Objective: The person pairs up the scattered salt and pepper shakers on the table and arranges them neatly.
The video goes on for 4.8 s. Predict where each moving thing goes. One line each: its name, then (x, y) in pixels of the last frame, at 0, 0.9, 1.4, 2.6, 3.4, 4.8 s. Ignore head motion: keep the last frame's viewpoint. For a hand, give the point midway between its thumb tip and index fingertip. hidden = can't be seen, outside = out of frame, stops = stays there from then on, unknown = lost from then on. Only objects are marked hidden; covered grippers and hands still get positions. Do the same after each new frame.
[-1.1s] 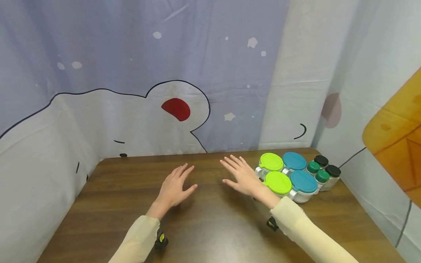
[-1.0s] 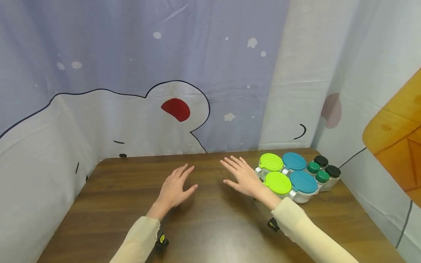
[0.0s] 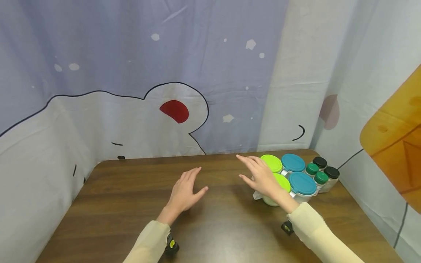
left hand: (202, 176) (214, 175) (223, 173) (240, 175) (251, 175) (260, 182)
right hand: (236, 165) (253, 164) (263, 162) (286, 160) (300, 160) (321, 164)

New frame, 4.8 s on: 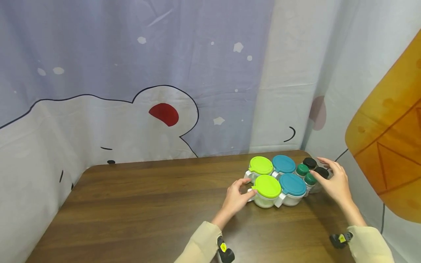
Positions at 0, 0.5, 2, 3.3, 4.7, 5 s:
right hand: (310, 165) (314, 167) (317, 171) (318, 175) (317, 180) (318, 180)

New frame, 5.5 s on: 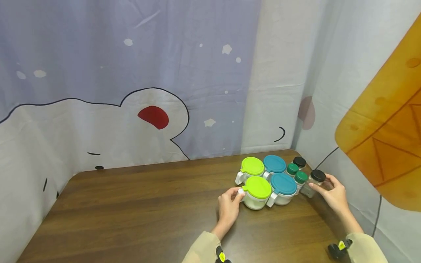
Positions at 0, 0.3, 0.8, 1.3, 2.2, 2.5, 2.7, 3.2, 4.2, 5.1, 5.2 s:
white seasoning pot with lime green lid: (257, 193) (255, 193) (253, 195) (252, 193) (247, 191) (245, 191) (244, 191) (239, 190) (229, 186) (221, 188) (220, 188)
glass shaker with black lid: (314, 183) (316, 183) (317, 183) (318, 183) (318, 185) (318, 185) (317, 185) (314, 184) (305, 178) (289, 178) (288, 178)
left hand: (241, 189) (240, 190) (237, 191) (235, 190) (231, 189) (228, 189) (227, 190) (223, 189) (212, 187) (204, 188) (203, 189)
right hand: (311, 179) (312, 179) (312, 180) (313, 179) (314, 181) (313, 181) (313, 181) (310, 179) (301, 174) (287, 173) (286, 174)

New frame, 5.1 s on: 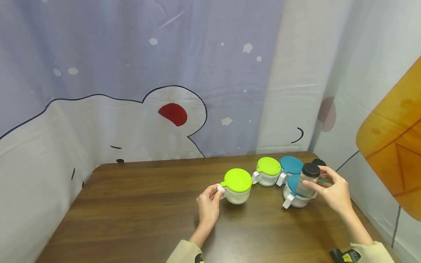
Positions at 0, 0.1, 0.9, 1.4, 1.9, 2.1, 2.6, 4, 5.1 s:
white seasoning pot with lime green lid: (237, 186) (236, 186) (233, 186) (229, 186) (226, 187) (225, 187) (219, 187) (204, 184) (191, 185)
glass shaker with black lid: (308, 180) (307, 180) (298, 183) (292, 183) (285, 183) (282, 183) (273, 183) (250, 183) (231, 185)
left hand: (220, 186) (219, 186) (216, 187) (213, 186) (210, 188) (209, 188) (203, 189) (188, 187) (176, 189)
right hand: (305, 175) (304, 175) (295, 177) (289, 177) (282, 177) (280, 178) (271, 178) (247, 178) (228, 181)

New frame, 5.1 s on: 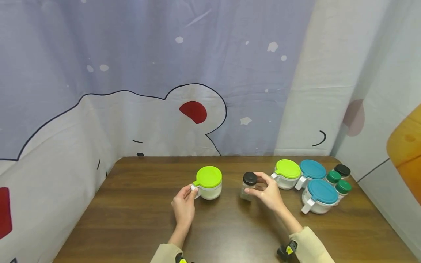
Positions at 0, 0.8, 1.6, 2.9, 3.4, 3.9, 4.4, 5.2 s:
white seasoning pot with lime green lid: (209, 183) (201, 179) (195, 175) (185, 170) (181, 170) (180, 168) stops
glass shaker with black lid: (249, 186) (238, 181) (227, 175) (210, 171) (205, 170) (202, 168) (200, 167) (198, 167)
left hand: (193, 185) (186, 183) (180, 179) (171, 174) (168, 174) (166, 172) stops
right hand: (245, 181) (235, 177) (224, 171) (207, 167) (203, 166) (199, 164) (197, 163) (195, 163)

